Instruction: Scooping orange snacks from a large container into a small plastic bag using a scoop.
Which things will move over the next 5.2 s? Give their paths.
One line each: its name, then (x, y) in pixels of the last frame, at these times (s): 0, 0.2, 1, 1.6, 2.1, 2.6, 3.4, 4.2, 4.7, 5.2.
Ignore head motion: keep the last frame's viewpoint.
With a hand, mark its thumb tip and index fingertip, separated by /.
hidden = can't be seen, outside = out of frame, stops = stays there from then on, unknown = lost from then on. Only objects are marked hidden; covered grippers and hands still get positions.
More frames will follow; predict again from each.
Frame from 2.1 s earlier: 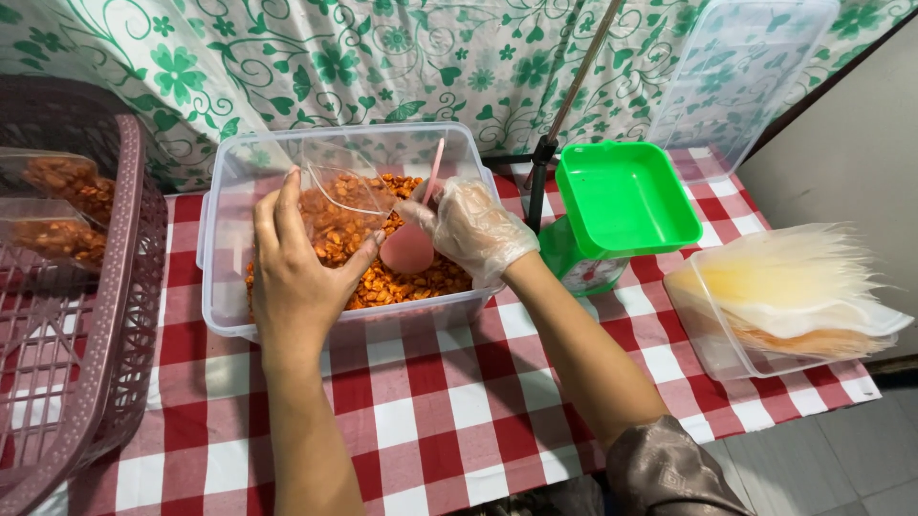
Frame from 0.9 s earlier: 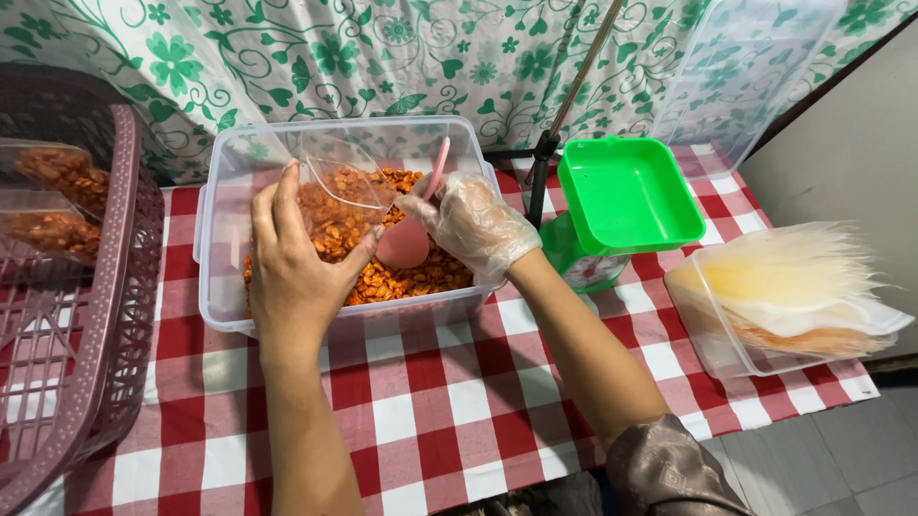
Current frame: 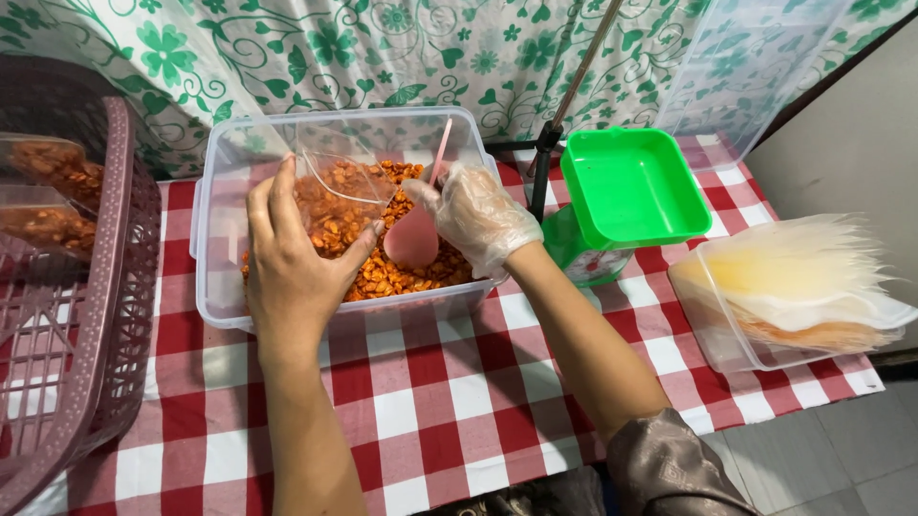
pink plastic scoop: (420, 214) (420, 218) (419, 223) (411, 226) (416, 216) (428, 185) (458, 136) (399, 161) (407, 187) (403, 197)
small clear plastic bag: (341, 191) (342, 190) (342, 192) (345, 192) (346, 190) (345, 188) (358, 195) (329, 201) (319, 191) (331, 187)
left hand: (374, 227)/(288, 159) (373, 227)/(288, 158) (374, 229)/(292, 159) (374, 234)/(296, 161) (378, 234)/(300, 161) (376, 233)/(296, 159) (388, 239)/(305, 159) (366, 231)/(278, 156) (360, 214)/(261, 159) (369, 216)/(277, 152)
right hand: (425, 199)/(415, 184) (418, 195)/(420, 201) (400, 197)/(436, 220) (388, 197)/(440, 223) (403, 176)/(422, 205) (432, 143)/(437, 179) (488, 93)/(472, 147) (402, 153)/(401, 151) (402, 171)/(419, 192) (395, 188)/(408, 206)

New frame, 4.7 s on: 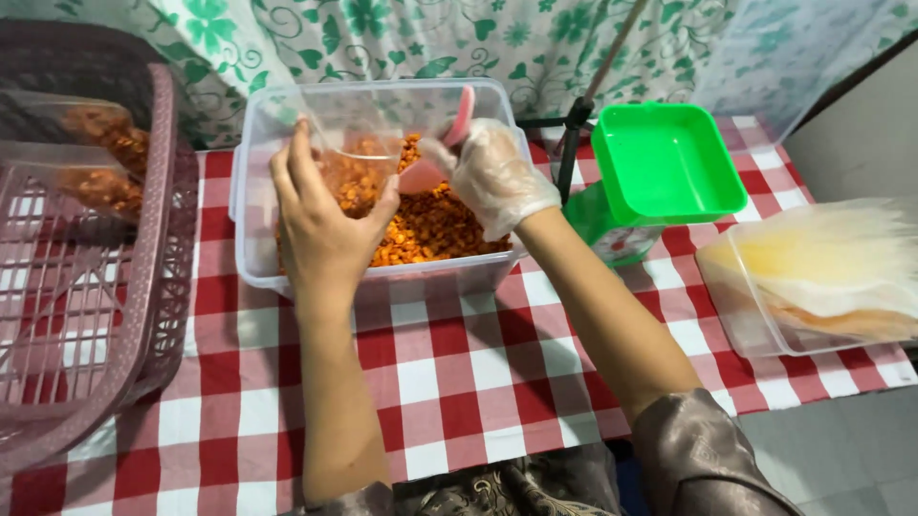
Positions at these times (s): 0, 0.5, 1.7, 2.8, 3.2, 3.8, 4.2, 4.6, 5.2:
pink plastic scoop: (439, 155) (434, 167) (439, 186) stops
right hand: (435, 138)/(450, 161) (427, 157)/(438, 176) (430, 162)/(461, 95) (434, 160)/(454, 99) (433, 159)/(458, 94) (438, 161)/(461, 98) (445, 157)/(461, 144) (441, 156)/(464, 94) (439, 165)/(456, 102)

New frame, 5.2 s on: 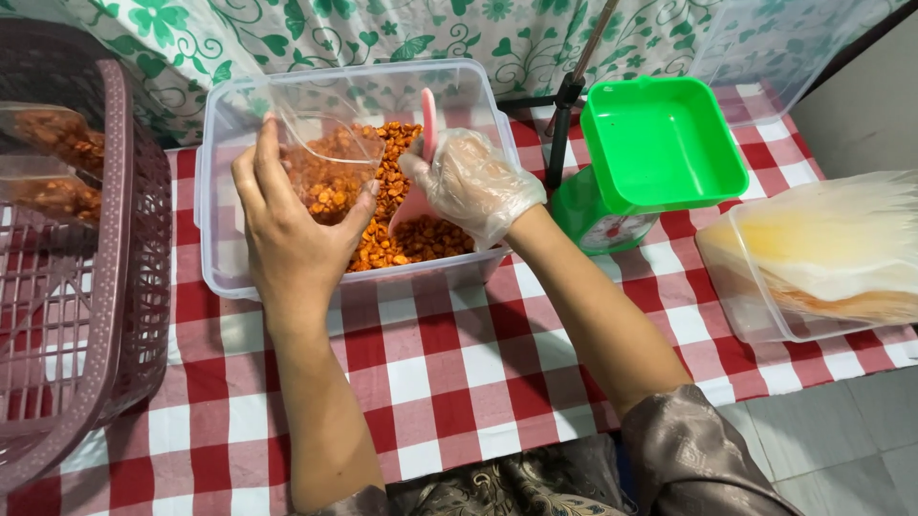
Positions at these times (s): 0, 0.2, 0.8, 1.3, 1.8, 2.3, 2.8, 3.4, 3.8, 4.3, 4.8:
right hand: (415, 160)/(430, 90) (419, 155)/(426, 100) (416, 149)/(439, 80) (405, 152)/(432, 76) (396, 162)/(397, 139) (389, 164)/(401, 172) (420, 167)/(409, 169) (397, 152)/(411, 163) (398, 152)/(416, 160) (408, 147)/(431, 171) (432, 162)/(429, 164)

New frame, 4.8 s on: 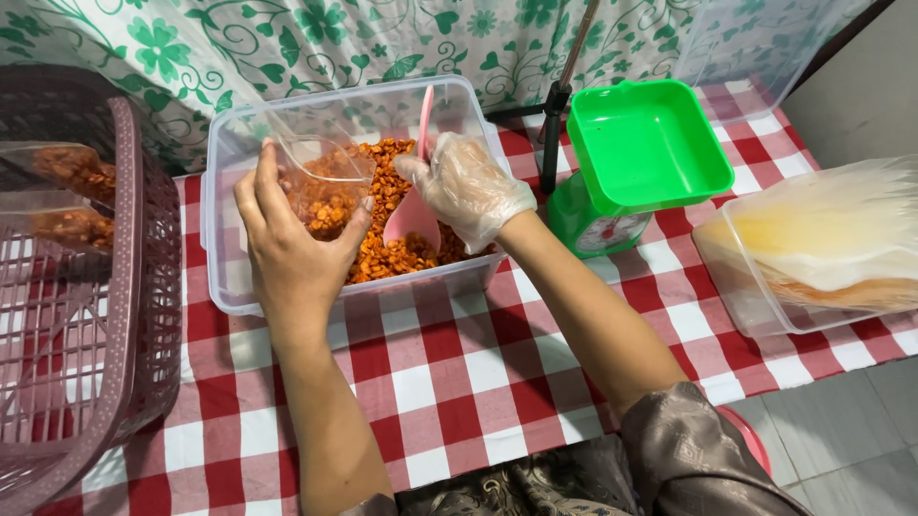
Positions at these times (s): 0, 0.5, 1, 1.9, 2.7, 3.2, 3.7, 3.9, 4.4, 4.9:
pink plastic scoop: (416, 193) (407, 199) (415, 163) (433, 73) (424, 74) (414, 148) (408, 170) (406, 166) (411, 185) (411, 189)
small clear plastic bag: (323, 172) (324, 173) (327, 176) (349, 178) (307, 175) (315, 174) stops
left hand: (362, 204)/(268, 143) (363, 207)/(267, 143) (363, 205)/(265, 146) (375, 216)/(293, 146) (352, 194)/(251, 148) (355, 198)/(258, 146) stops
right hand: (422, 176)/(419, 177) (389, 159)/(418, 182) (406, 119)/(420, 149) (453, 26)/(451, 92) (434, 64)/(432, 67) (426, 124)/(424, 135) (403, 155)/(405, 156) (413, 140)/(412, 149) (402, 157)/(406, 164) (397, 174)/(402, 181)

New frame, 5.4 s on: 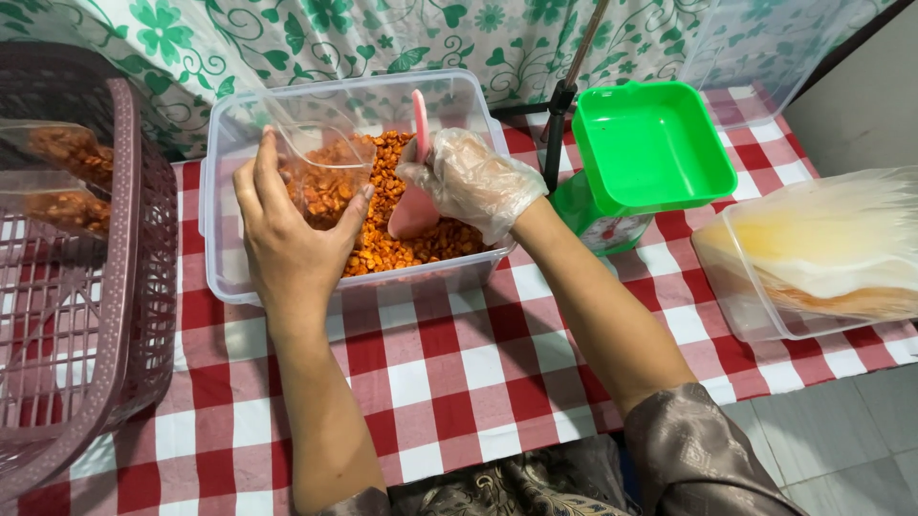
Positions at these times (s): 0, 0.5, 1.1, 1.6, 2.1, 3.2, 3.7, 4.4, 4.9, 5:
pink plastic scoop: (416, 183) (416, 184) (417, 182) (415, 185) (416, 185) (417, 182) (413, 181) (412, 177) (413, 160) (423, 144)
right hand: (407, 169)/(407, 168) (408, 166)/(413, 178) (408, 161)/(419, 182) (410, 164)/(424, 189) (406, 163)/(413, 177) (405, 162)/(428, 171) (400, 156)/(425, 187) (398, 150)/(428, 190) (409, 121)/(417, 164) (423, 104)/(425, 141)

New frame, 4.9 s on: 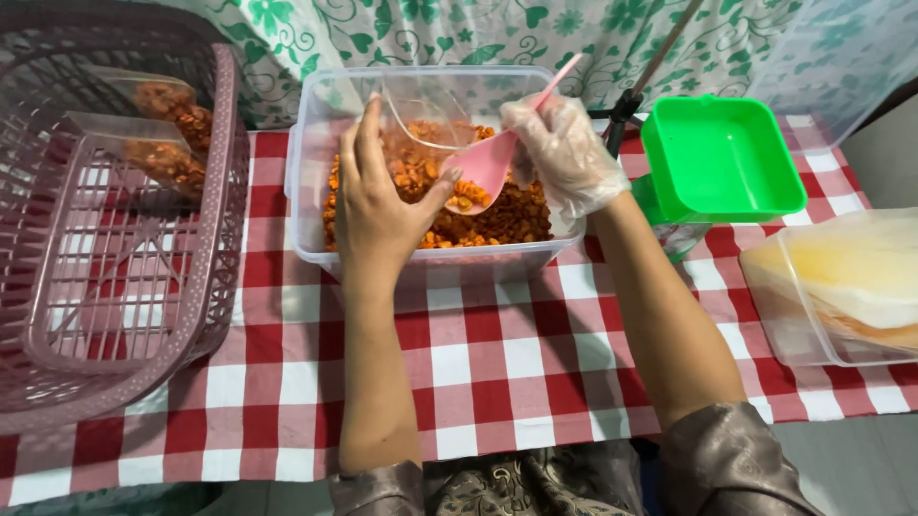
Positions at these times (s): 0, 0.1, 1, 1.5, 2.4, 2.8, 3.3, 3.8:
pink plastic scoop: (502, 143) (515, 129) (506, 74) (501, 116) (508, 156) (506, 158) (495, 157) (500, 153)
right hand: (506, 106)/(504, 148) (522, 91)/(517, 127) (495, 56)/(491, 51) (508, 113)/(496, 117) (524, 139)/(522, 126) (509, 136)/(511, 141) (521, 151)/(503, 147) (494, 124)/(497, 146)

